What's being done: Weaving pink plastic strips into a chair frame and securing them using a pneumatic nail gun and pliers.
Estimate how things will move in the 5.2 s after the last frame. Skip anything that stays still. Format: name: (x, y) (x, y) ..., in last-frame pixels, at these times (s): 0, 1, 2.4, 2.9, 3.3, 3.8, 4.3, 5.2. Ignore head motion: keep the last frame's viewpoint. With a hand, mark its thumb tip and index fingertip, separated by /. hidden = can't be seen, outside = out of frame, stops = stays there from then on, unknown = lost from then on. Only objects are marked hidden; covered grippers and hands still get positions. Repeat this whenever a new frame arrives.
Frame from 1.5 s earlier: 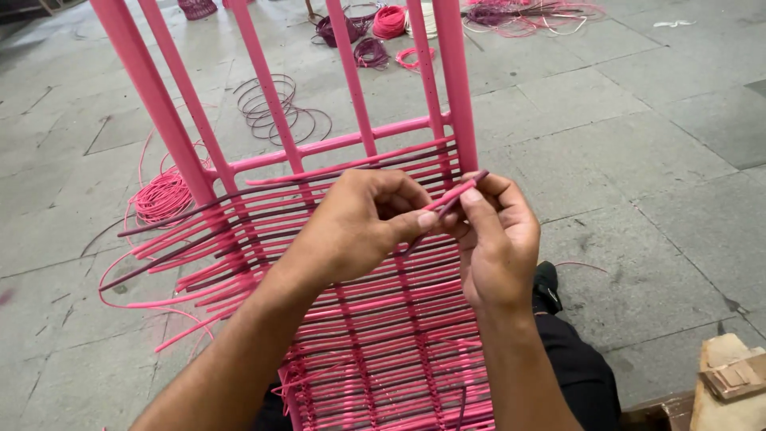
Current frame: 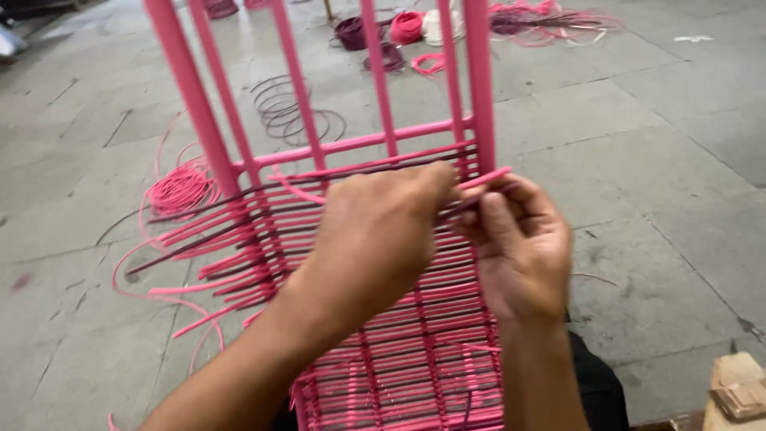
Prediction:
pink and purple plastic strip pair: (440, 195) (421, 138) (401, 144) (391, 152) (392, 152) (392, 157) (394, 161) (393, 164)
yellow pneumatic nail gun: hidden hidden hidden hidden hidden (572, 241) (539, 214) (535, 212)
left hand: (433, 199)/(435, 199) (460, 129)/(447, 142) (444, 135)/(436, 145) (439, 137)/(427, 132) (433, 144)/(425, 131) (441, 153)/(432, 133) (460, 158)/(435, 134) (456, 161)/(434, 137)
right hand: (494, 192)/(492, 176) (504, 149)/(498, 136) (476, 295)/(478, 283) unknown

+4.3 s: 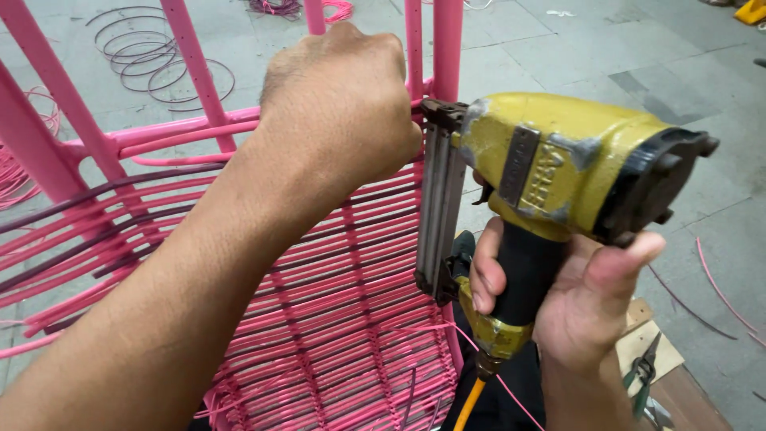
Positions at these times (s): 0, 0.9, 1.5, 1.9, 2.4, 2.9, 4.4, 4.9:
pink and purple plastic strip pair: (317, 134) (315, 138) (315, 139) (307, 102) (280, 105) (232, 298) outside outside
yellow pneumatic nail gun: (533, 215) (530, 214) (537, 209) (542, 274) outside outside outside outside
left hand: (402, 132)/(369, 99) (398, 135)/(368, 104) (389, 122)/(372, 102) (386, 87)/(362, 91) (374, 87)/(371, 90) (455, 359)/(506, 311) (243, 367)/(266, 389) outside
right hand: (659, 252)/(502, 190) (631, 256)/(498, 193) (619, 255)/(495, 204) (591, 323)/(483, 289) outside/(375, 425) outside (535, 369)/(530, 356) outside

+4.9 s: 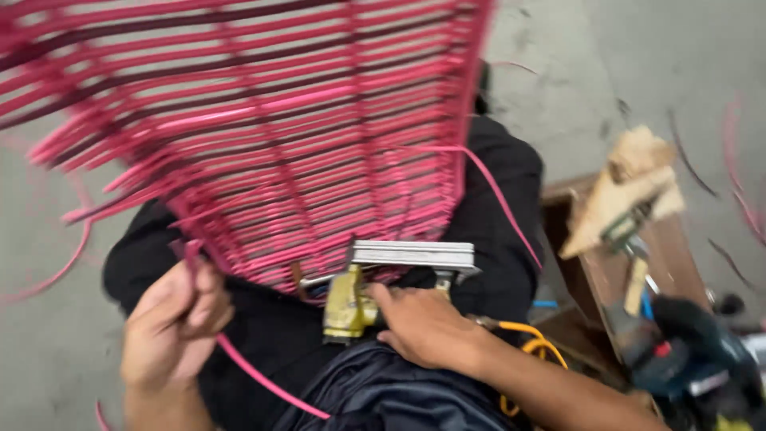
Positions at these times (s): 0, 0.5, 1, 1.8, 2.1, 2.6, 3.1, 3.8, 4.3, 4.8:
pink and purple plastic strip pair: (215, 333) (188, 341) (252, 292) (254, 294) (174, 293) (197, 320) (198, 328) (216, 298) (226, 274) (191, 271)
yellow pneumatic nail gun: (389, 299) (428, 318) (400, 347) (402, 352) (412, 347) (400, 345) (407, 344) (425, 343) (425, 347) (384, 329)
blue and orange cutting pliers: hidden (322, 303) (322, 303) (322, 303) (322, 303) (322, 303) (322, 303) (333, 327) (329, 322) (237, 304)
small metal-handled hammer: (317, 281) (317, 281) (352, 269) (361, 274) (330, 297) stops
left hand: (180, 284)/(210, 286) (232, 241)/(248, 267) (325, 276)/(322, 269) (343, 289)/(341, 275) (266, 277)/(254, 270) (283, 315)/(268, 297) (295, 334)/(287, 288) (312, 344)/(311, 316) (308, 330)/(323, 300) (256, 305)/(217, 303)
right hand: (381, 333)/(382, 294) (441, 354)/(425, 282) (415, 387)/(389, 323) (415, 388)/(388, 324) (430, 388)/(399, 326) (418, 383)/(389, 320) (426, 388)/(394, 323) (442, 389)/(414, 325) (441, 386)/(412, 323) (380, 373)/(357, 322)

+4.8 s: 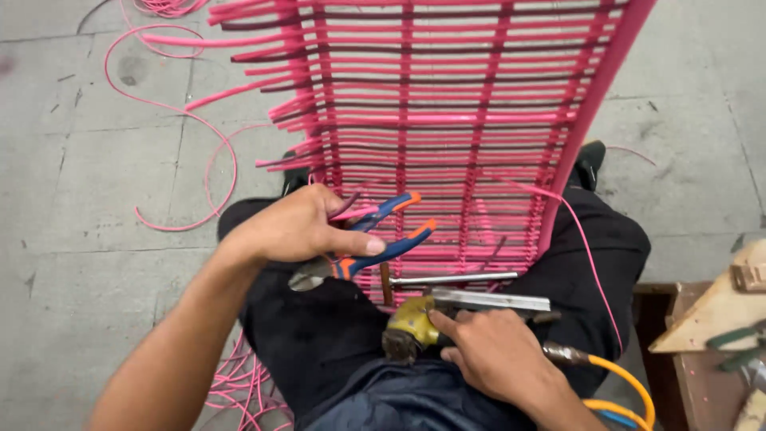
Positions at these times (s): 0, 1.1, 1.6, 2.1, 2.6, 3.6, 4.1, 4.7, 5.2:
pink and purple plastic strip pair: (335, 215) (390, 211) (411, 237) (397, 247) (383, 252) (389, 244) (373, 226) (395, 167) outside
yellow pneumatic nail gun: (452, 329) (454, 354) stops
blue and orange cutting pliers: (359, 249) (496, 288) (491, 232) (507, 219) (472, 280) (481, 295) (748, 357) (628, 285) (700, 155)
left hand: (373, 254)/(341, 248) (398, 193)/(410, 209) (422, 196)/(434, 217) (413, 200)/(430, 225) (413, 222)/(421, 256) (435, 218)/(433, 243) (407, 198)/(424, 217) (424, 154)/(436, 180) outside
right hand: (443, 362)/(432, 312) (476, 308)/(474, 311) (482, 252)/(506, 190) (496, 248)/(497, 190) (488, 310)/(453, 301) (491, 300)/(452, 290) (753, 332)/(734, 324) (656, 276)/(597, 247) (621, 155)/(622, 128)

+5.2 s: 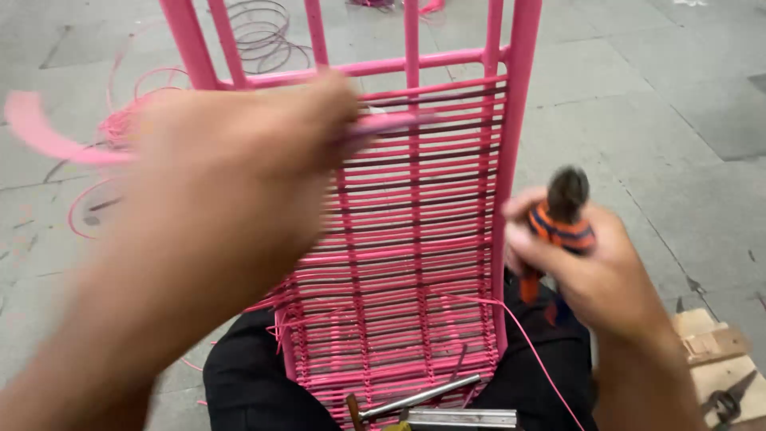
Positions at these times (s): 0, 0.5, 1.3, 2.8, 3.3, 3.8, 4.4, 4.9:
pink and purple plastic strip pair: (257, 144) (306, 97) (347, 61) (343, 62) (346, 62) (328, 46) (344, 340) (370, 309)
blue and orange cutting pliers: (559, 237) (481, 91) (492, 62) (478, 50) (477, 46) (513, 123) (443, 383) (448, 323)
left hand: (339, 122)/(317, 124) (395, 79)/(382, 81) (419, 51)/(406, 46) (400, 51)/(405, 47) (393, 52)/(395, 57) unknown
right hand: (513, 239)/(511, 220) (447, 80)/(457, 68) (436, 54)/(443, 59) (429, 53)/(433, 51) (434, 48)/(435, 56) (446, 27)/(443, 38) (426, 404)/(395, 391) (427, 334)/(414, 301)

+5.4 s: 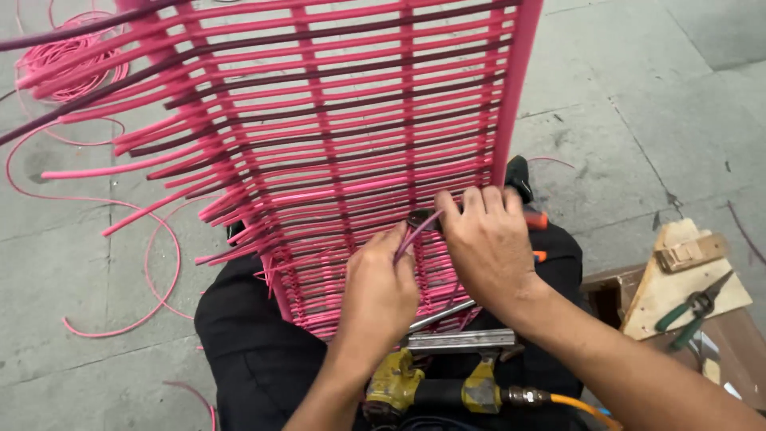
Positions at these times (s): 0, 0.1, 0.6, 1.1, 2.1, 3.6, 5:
pink and purple plastic strip pair: (405, 245) (420, 242) (414, 269) (313, 275) (316, 152) (413, 85) outside
blue and orange cutting pliers: (473, 227) (477, 236) (710, 251) hidden hidden hidden hidden
left hand: (407, 247)/(413, 222) (420, 247)/(422, 217) (430, 264)/(441, 244) (335, 237)/(363, 214) (182, 69)/outside (432, 45)/(428, 52) outside
right hand: (457, 224)/(449, 198) (454, 235)/(459, 221) (663, 235)/(675, 237) (668, 282)/(684, 267) (511, 181)/(495, 171) (508, 40)/(487, 26) outside

